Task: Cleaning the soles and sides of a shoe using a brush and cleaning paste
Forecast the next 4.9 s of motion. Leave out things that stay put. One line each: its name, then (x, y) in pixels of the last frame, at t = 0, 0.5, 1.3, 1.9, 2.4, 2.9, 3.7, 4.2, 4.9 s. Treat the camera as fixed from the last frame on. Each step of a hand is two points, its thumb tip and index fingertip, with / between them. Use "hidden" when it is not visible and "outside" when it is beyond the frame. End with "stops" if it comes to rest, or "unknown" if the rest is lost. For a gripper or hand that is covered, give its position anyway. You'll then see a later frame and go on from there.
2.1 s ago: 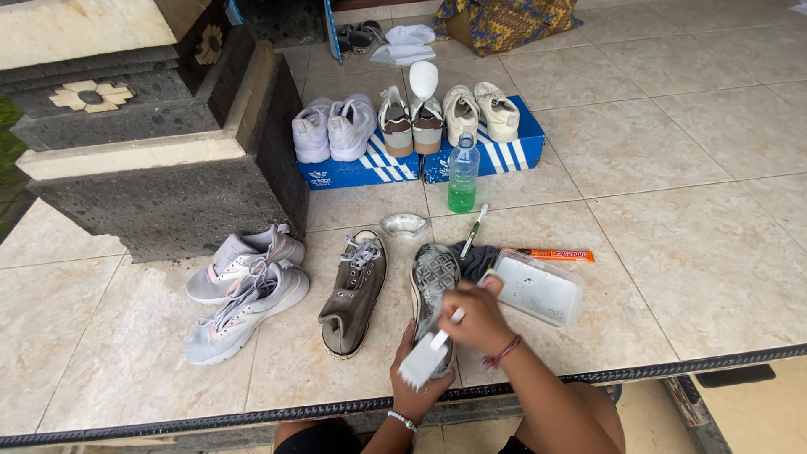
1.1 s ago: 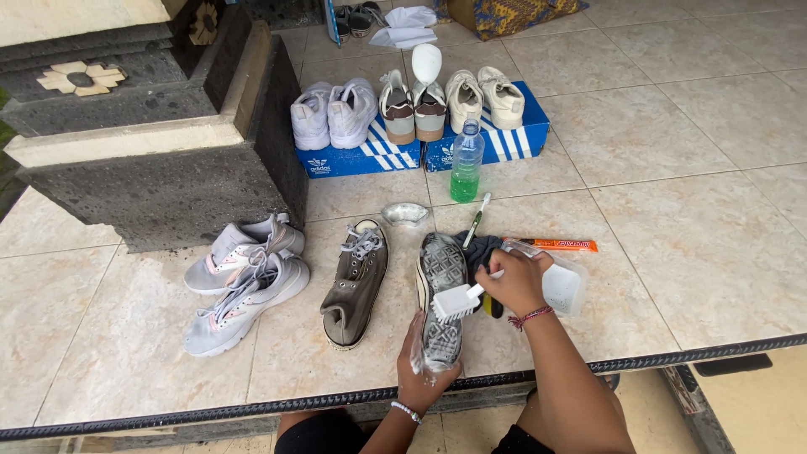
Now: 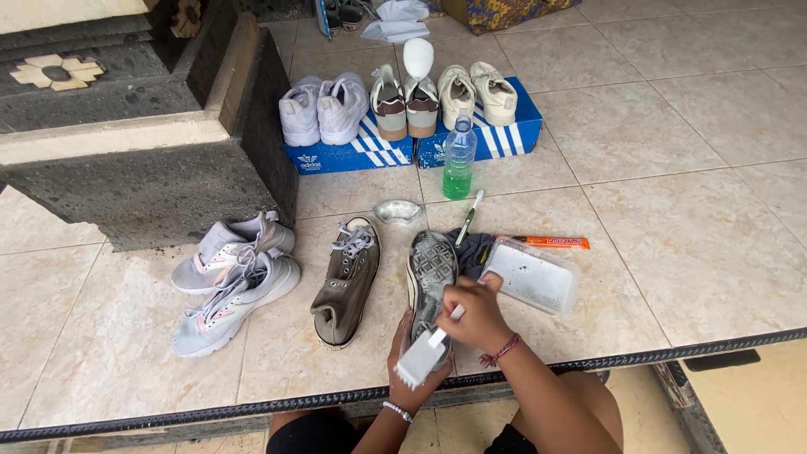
white scrub brush: (431, 346) (540, 285) (536, 287) (458, 296) (446, 301) (446, 292) (443, 296) (433, 287) (458, 313)
olive canvas sneaker: (431, 294) (430, 302) (441, 299) (440, 304) (437, 304) (438, 303) (433, 302) (428, 304) (432, 312)
left hand: (449, 359)/(407, 312) (448, 356)/(425, 323) (440, 301)/(406, 280) (447, 302)/(417, 280) (437, 304)/(408, 284) (438, 302)/(409, 282) (438, 298)/(408, 280) (433, 305)/(402, 285) (430, 312)/(404, 291)
right hand: (444, 312)/(453, 316) (569, 280)/(574, 291) (565, 318)/(552, 293) (489, 329)/(470, 302) (475, 330)/(461, 308) (470, 331)/(464, 299) (468, 334)/(457, 302) (450, 323)/(444, 288) (483, 347)/(494, 350)

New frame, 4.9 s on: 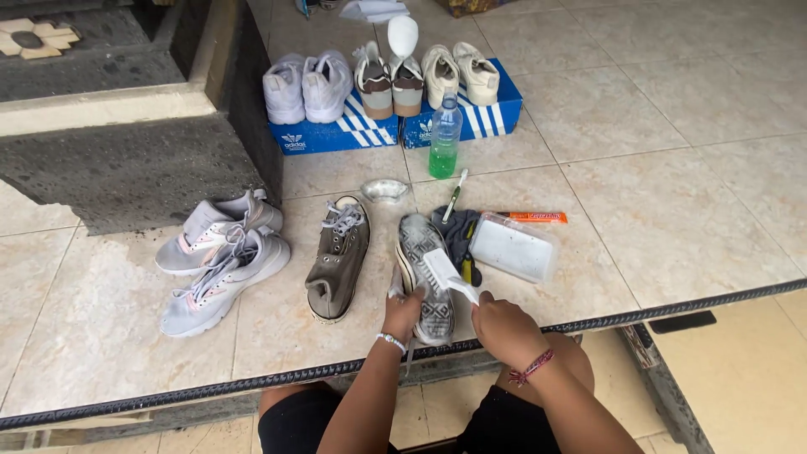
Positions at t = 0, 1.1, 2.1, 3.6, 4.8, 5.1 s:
white scrub brush: (451, 279) (432, 261) (438, 233) (447, 263) (431, 244) (415, 238)
left hand: (425, 278)/(398, 261) (425, 290)/(403, 278) (434, 285)/(404, 263) (433, 286)/(403, 262) (438, 281)/(406, 259) (429, 285)/(402, 267)
right hand: (476, 309)/(485, 312) (449, 285)/(462, 291) (451, 255)/(459, 263) (465, 292)/(457, 268) (446, 277)/(440, 253) (431, 268)/(426, 243)

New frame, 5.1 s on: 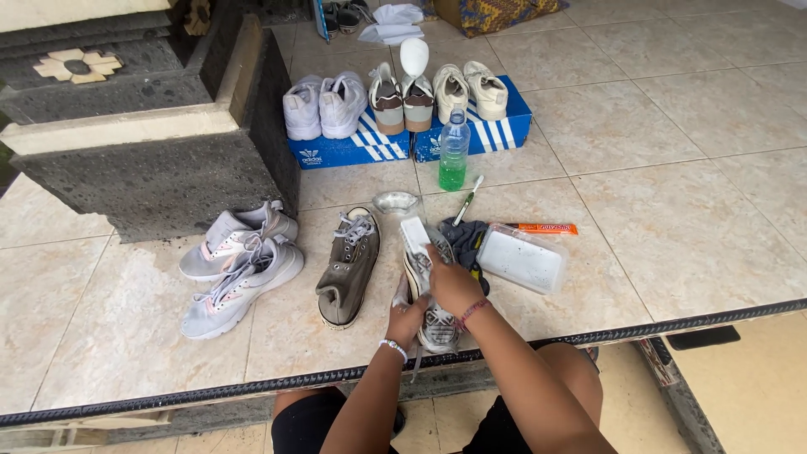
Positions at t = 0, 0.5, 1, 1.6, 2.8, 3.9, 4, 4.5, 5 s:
white scrub brush: (420, 243) (432, 232) (442, 247) (449, 273) (446, 267) (455, 297) (450, 271) (460, 286) (457, 297)
right hand: (436, 272)/(431, 248) (444, 256)/(442, 234) (451, 275)/(452, 251) (465, 303)/(460, 277) (461, 297)/(457, 273) (476, 327)/(470, 300) (465, 298)/(461, 275) (479, 316)/(471, 289) (479, 328)/(467, 297)

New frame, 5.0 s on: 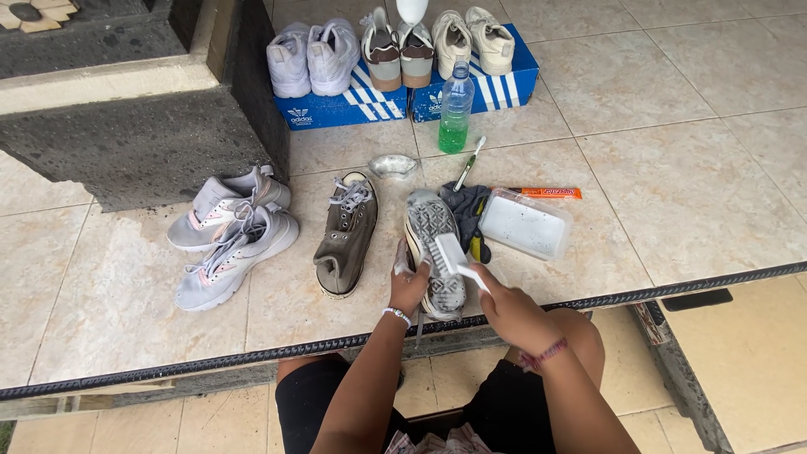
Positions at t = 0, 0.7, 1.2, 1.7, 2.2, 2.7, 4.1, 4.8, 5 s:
white scrub brush: (459, 265) (464, 265) (440, 226) (438, 244) (462, 276) (450, 226) (463, 220) (514, 215) (516, 220)
left hand: (434, 252)/(407, 235) (430, 250)/(406, 233) (432, 251)/(408, 235) (416, 256)/(411, 233) (431, 249)/(409, 233) (433, 256)/(404, 234) (427, 256)/(401, 222) (454, 265)/(403, 230) (451, 260)/(424, 224)
right hand: (481, 297)/(468, 265) (496, 296)/(488, 269) (462, 251)/(455, 229) (459, 276)/(448, 246) (487, 306)/(472, 272) (465, 258)/(453, 227) (477, 254)/(472, 223) (512, 249)/(517, 220) (516, 251)/(519, 225)

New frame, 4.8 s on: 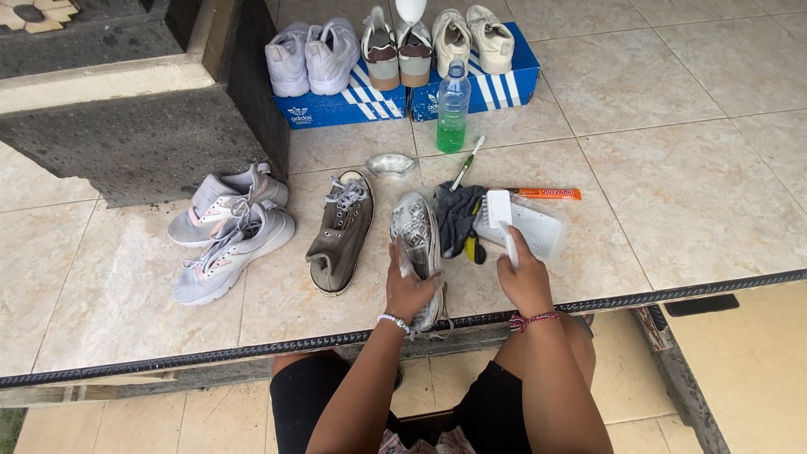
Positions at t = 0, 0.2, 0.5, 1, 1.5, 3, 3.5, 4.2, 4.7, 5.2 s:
white scrub brush: (503, 223) (505, 228) (508, 222) (451, 245) (449, 266) (443, 241) (444, 276) (457, 263) (456, 249) (447, 215)
left hand: (442, 272)/(394, 236) (438, 268)/(413, 231) (447, 257)/(427, 225) (453, 269)/(413, 232) (452, 277)/(416, 233) (424, 273)/(395, 236) (416, 272)/(395, 237) (437, 269)/(410, 228) stops
right hand: (500, 258)/(507, 228) (504, 260)/(510, 233) (510, 256)/(515, 229) (468, 280)/(459, 247) (472, 304)/(459, 266) (468, 267)/(460, 240) (465, 301)/(481, 321) (470, 291)/(483, 308) (470, 270)/(471, 291) (454, 235)/(459, 253)

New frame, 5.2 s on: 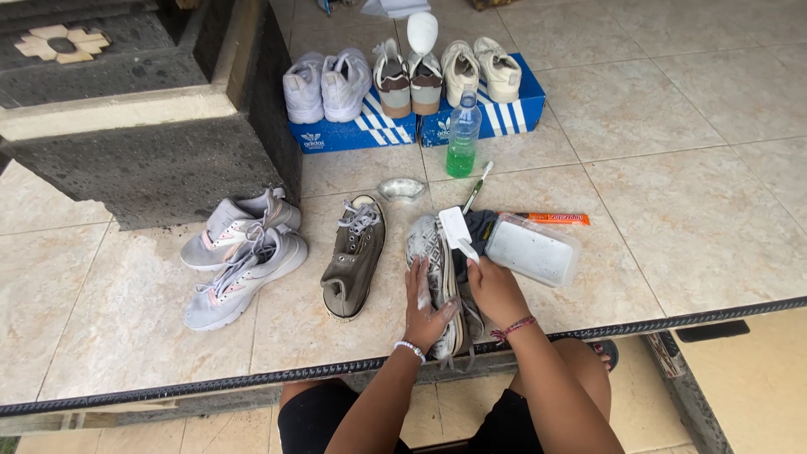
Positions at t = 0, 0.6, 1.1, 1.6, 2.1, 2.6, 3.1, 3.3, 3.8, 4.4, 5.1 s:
white scrub brush: (463, 242) (465, 251) (464, 296) (463, 308) (465, 320) (445, 292) (445, 265) (461, 312) (444, 269) (440, 285) (449, 293)
olive canvas sneaker: (440, 285) (438, 287) (437, 289) (437, 291) (433, 291) (428, 293) (433, 290) (438, 289) (434, 293) (428, 299) (418, 296)
left hand: (456, 298)/(428, 259) (454, 298)/(423, 259) (449, 298)/(420, 261) (446, 297)/(423, 260) (435, 297)/(417, 261) (429, 304)/(405, 262) (433, 298)/(408, 260) (438, 298)/(411, 258) (434, 301)/(410, 256) (433, 298)/(398, 274) (423, 297)/(397, 269)
right hand: (471, 262)/(474, 280) (478, 266)/(478, 284) (474, 306)/(477, 325) (479, 326)/(479, 349) (488, 335)/(490, 361) (462, 309)/(458, 336) (457, 280)/(455, 299) (479, 332)/(482, 358) (458, 292)/(454, 314) (453, 306)/(453, 321) (464, 324)/(456, 293)

